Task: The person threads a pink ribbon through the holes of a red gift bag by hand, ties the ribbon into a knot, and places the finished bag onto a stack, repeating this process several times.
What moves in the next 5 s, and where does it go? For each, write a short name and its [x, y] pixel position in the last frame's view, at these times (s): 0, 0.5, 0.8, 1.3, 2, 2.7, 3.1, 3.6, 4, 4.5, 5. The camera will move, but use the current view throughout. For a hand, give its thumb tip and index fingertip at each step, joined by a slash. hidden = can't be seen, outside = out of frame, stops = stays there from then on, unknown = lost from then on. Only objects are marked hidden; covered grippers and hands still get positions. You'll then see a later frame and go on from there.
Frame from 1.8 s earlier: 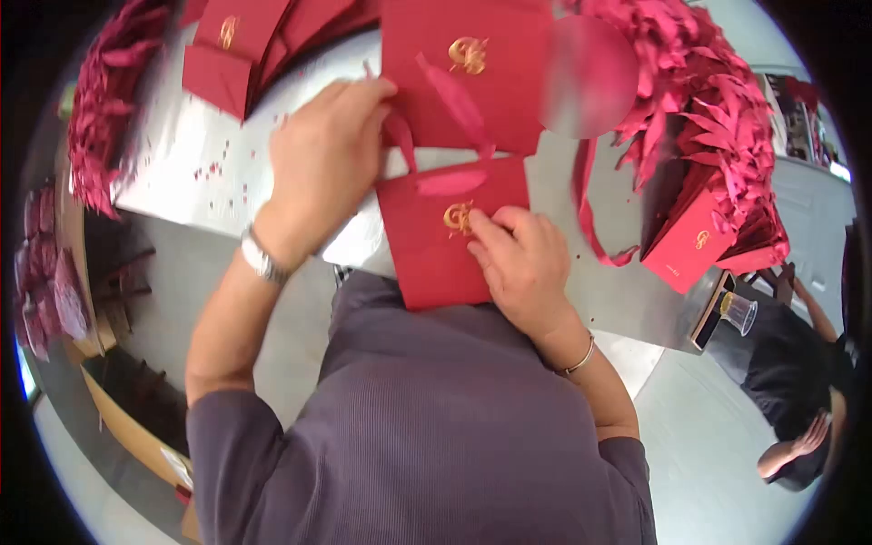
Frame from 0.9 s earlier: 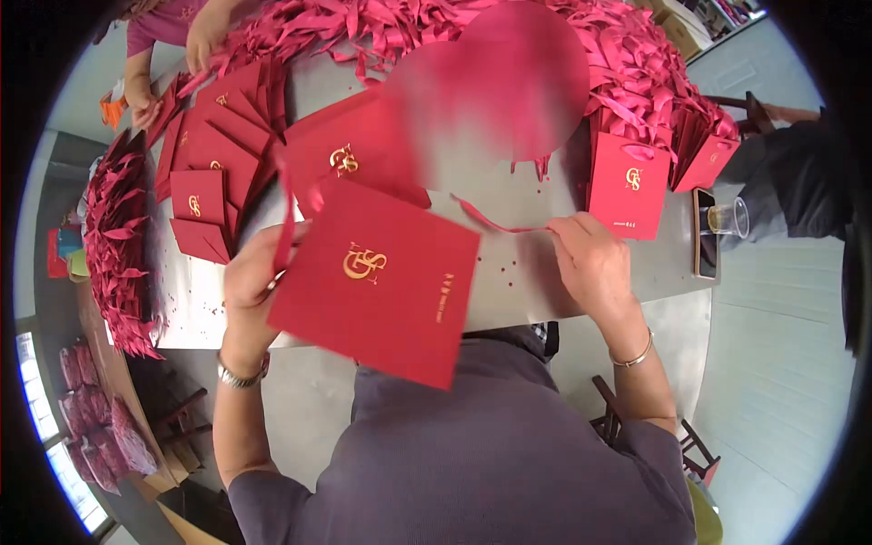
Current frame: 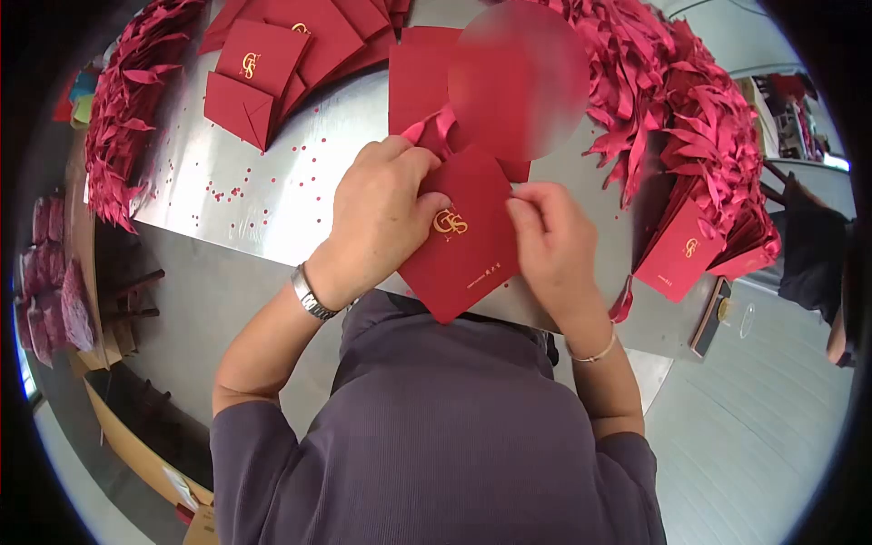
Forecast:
red gift bag with gold logo: [456, 236] [460, 237] [458, 242] [458, 252] [448, 253] [460, 246] [463, 243] [461, 247] [432, 262] [419, 266] [423, 286]
pink ribbon: [439, 127] [450, 124] [454, 126] [451, 133] [457, 135] [459, 132] [458, 128] [458, 132] [444, 136] [431, 133] [424, 131]
pink ribbon: [518, 199] [481, 187] [484, 193] [467, 198] [463, 194] [500, 222] [535, 241] [526, 231] [460, 204] [453, 197] [443, 192]
left hand: [434, 194]/[428, 166] [439, 195]/[450, 170] [446, 195]/[457, 177] [446, 198]/[454, 188] [403, 160]/[407, 152] [397, 231]/[394, 214] [394, 231]/[391, 215] [393, 231]/[395, 214] [385, 240]/[383, 233] [376, 241]/[370, 232] [370, 236]/[374, 227]
right hand: [513, 202]/[522, 194] [477, 188]/[485, 183] [474, 186]/[480, 185] [465, 194]/[478, 173] [463, 219]/[471, 169] [527, 266]/[530, 206] [594, 351]/[602, 288] [662, 285]/[642, 276] [422, 246]/[422, 245] [400, 237]/[412, 239] [388, 233]/[406, 239]

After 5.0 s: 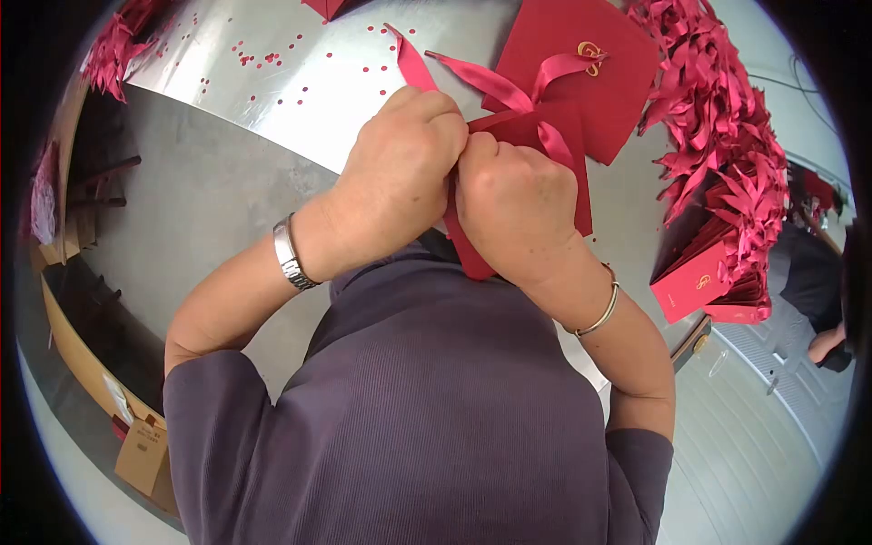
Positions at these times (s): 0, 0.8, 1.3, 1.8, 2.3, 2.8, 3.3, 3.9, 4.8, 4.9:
red gift bag with gold logo: [474, 232] [508, 155] [503, 188] [493, 194] [497, 198] [490, 202] [487, 188] [501, 190] [678, 282] [679, 284]
pink ribbon: [550, 71] [545, 69] [535, 62] [538, 61] [532, 59] [539, 62] [537, 62] [560, 77] hidden hidden
pink ribbon: [552, 142] [556, 158] [556, 188] [527, 153] [506, 152] [495, 155] [492, 137] [540, 157] [721, 294] [722, 298]
left hand: [441, 156]/[453, 147] [449, 155]/[450, 153] [421, 137]/[431, 129] [479, 85]/[518, 67] [488, 96]/[494, 85] [488, 108]/[498, 92] [471, 50]/[469, 46] [430, 188]/[419, 169] [676, 297]/[679, 264] [676, 294]/[682, 269]
right hand: [464, 160]/[483, 174] [453, 175]/[482, 184] [500, 233]/[585, 158] [501, 234]/[562, 152] [524, 125]/[522, 159] [525, 136]/[550, 152] [515, 187]/[543, 201] [567, 200]/[596, 173] [684, 310]/[700, 310] [684, 309]/[701, 312]

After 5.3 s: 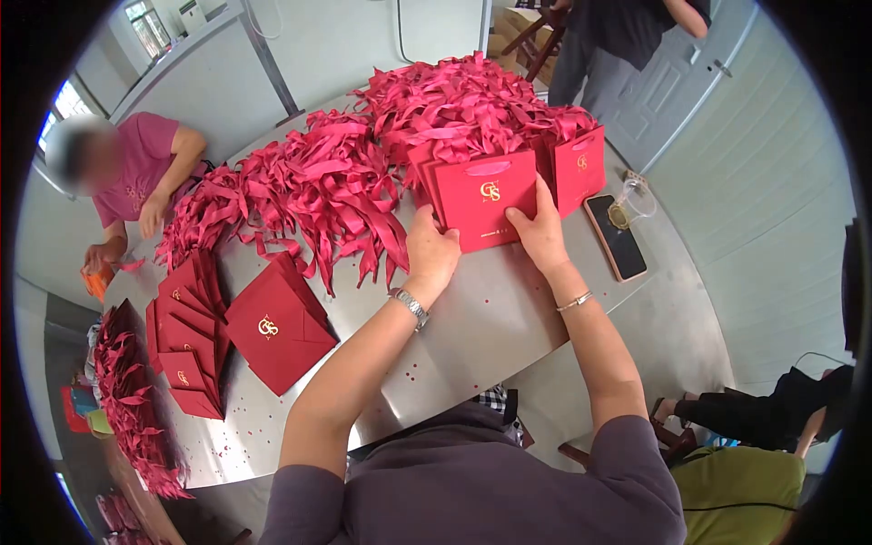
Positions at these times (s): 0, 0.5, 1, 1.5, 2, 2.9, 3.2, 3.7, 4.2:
red gift bag with gold logo: [488, 200] [508, 218] [505, 225] stops
pink ribbon: [488, 168] [499, 185] [490, 198] [467, 207] hidden hidden hidden hidden hidden
red gift bag with gold logo: [279, 327] [279, 327] [288, 329] [327, 386] [335, 412] [335, 417] stops
pink ribbon: hidden hidden hidden [324, 282] [318, 348] [314, 353] [308, 356] [302, 358] [299, 363]
left hand: [451, 227]/[438, 207] [462, 265]/[443, 234] [268, 309]/[252, 290] [299, 367]/[280, 354] [304, 391]/[297, 378] [304, 398]/[306, 387] [301, 398]/[303, 386] [302, 402]/[302, 393] [299, 402]/[297, 391]
right hand: [511, 209]/[532, 171] [525, 236]/[555, 208] [523, 236]/[541, 205] [335, 292]/[329, 287] [329, 393]/[323, 388] [314, 387]/[311, 384] [311, 395]/[312, 398] [307, 394]/[307, 391] [303, 395]/[304, 394]

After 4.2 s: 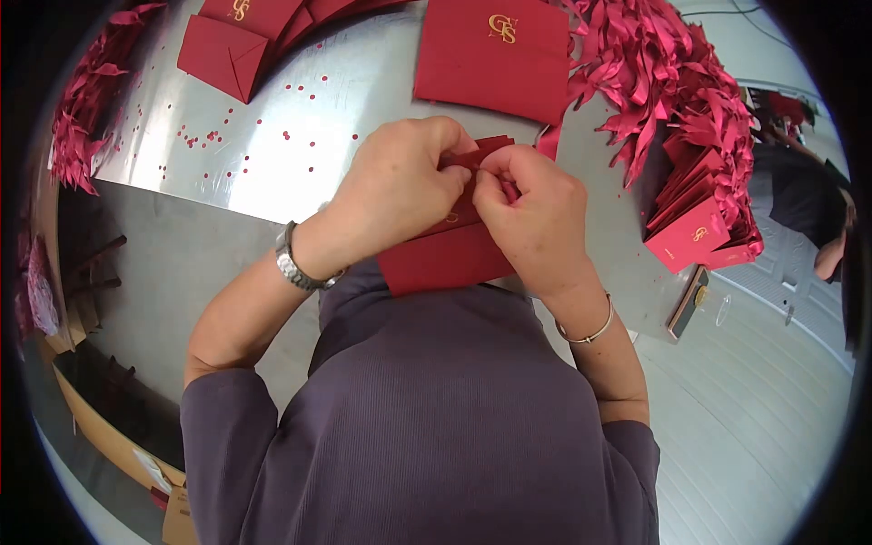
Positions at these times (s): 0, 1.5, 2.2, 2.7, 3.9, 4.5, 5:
red gift bag with gold logo: [450, 225] [436, 222] [445, 220] [438, 224] [407, 221] [409, 216] [428, 215]
pink ribbon: [545, 144] [486, 180] [532, 218] [508, 213] [423, 156] [410, 141] [439, 149]
left hand: [454, 168]/[457, 151] [366, 102]/[368, 108] [388, 184]/[378, 175] [371, 195]/[377, 186] [350, 201]/[362, 182] [347, 208]/[351, 189] [351, 173]/[364, 169]
right hand: [488, 172]/[494, 174] [467, 207]/[481, 146] [598, 342]/[600, 278] [508, 303]/[532, 286] [374, 200]/[386, 202] [362, 190]/[383, 195] [376, 210]/[392, 187]

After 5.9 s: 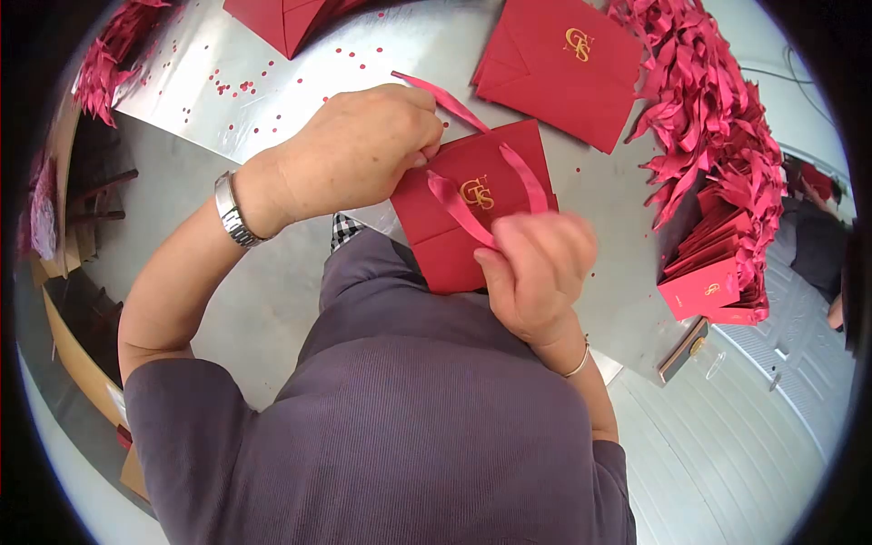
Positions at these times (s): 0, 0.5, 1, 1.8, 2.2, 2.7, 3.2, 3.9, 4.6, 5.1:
red gift bag with gold logo: [476, 207] [467, 205] [468, 202] [463, 203] [474, 195] [620, 222] [588, 224] [572, 227] [564, 224] [541, 214]
pink ribbon: [484, 234] [464, 177] [462, 175] [453, 159] [436, 143] [557, 99] [577, 107] stops
pink ribbon: hidden hidden hidden hidden hidden hidden [686, 213] [658, 254] stops
left hand: [408, 156]/[411, 149] [369, 46]/[373, 38] [413, 79]/[437, 68] [430, 49]/[431, 48] [417, 38]/[422, 10] [445, 201]/[458, 152] [504, 193]/[534, 167] [554, 162]/[592, 126] [584, 134]/[613, 53] [565, 174]/[578, 144]
right hand: [478, 249]/[491, 227] [474, 250]/[547, 178] [475, 249]/[536, 180] [476, 250]/[529, 182] [496, 247]/[557, 179] [656, 298]/[702, 245] [688, 241]/[695, 220] [567, 244]/[576, 233] [555, 239]/[560, 226] [549, 236]/[555, 224]

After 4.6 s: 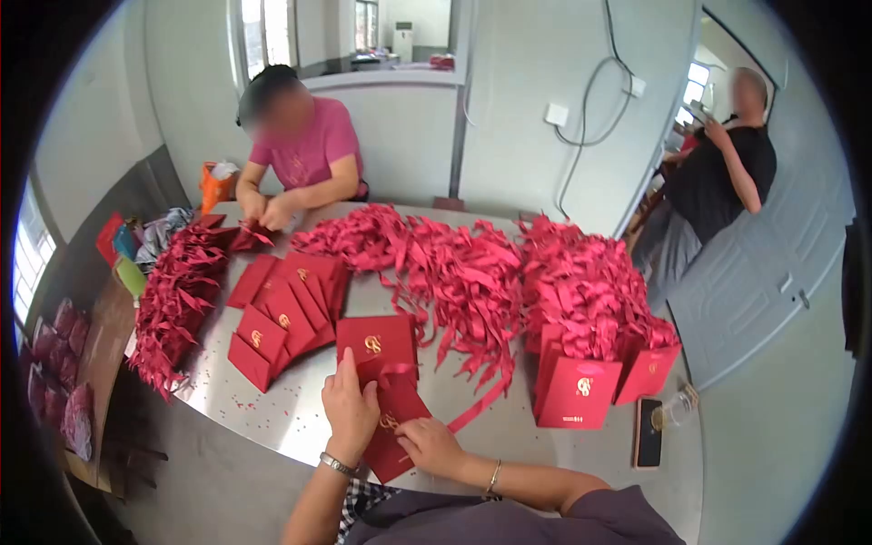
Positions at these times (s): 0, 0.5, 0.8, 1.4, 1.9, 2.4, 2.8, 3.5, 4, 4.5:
pink ribbon: [480, 406] [470, 409] [460, 410] [476, 408] [486, 409] stops
left hand: [371, 387]/[350, 352] [389, 408]/[383, 392] stops

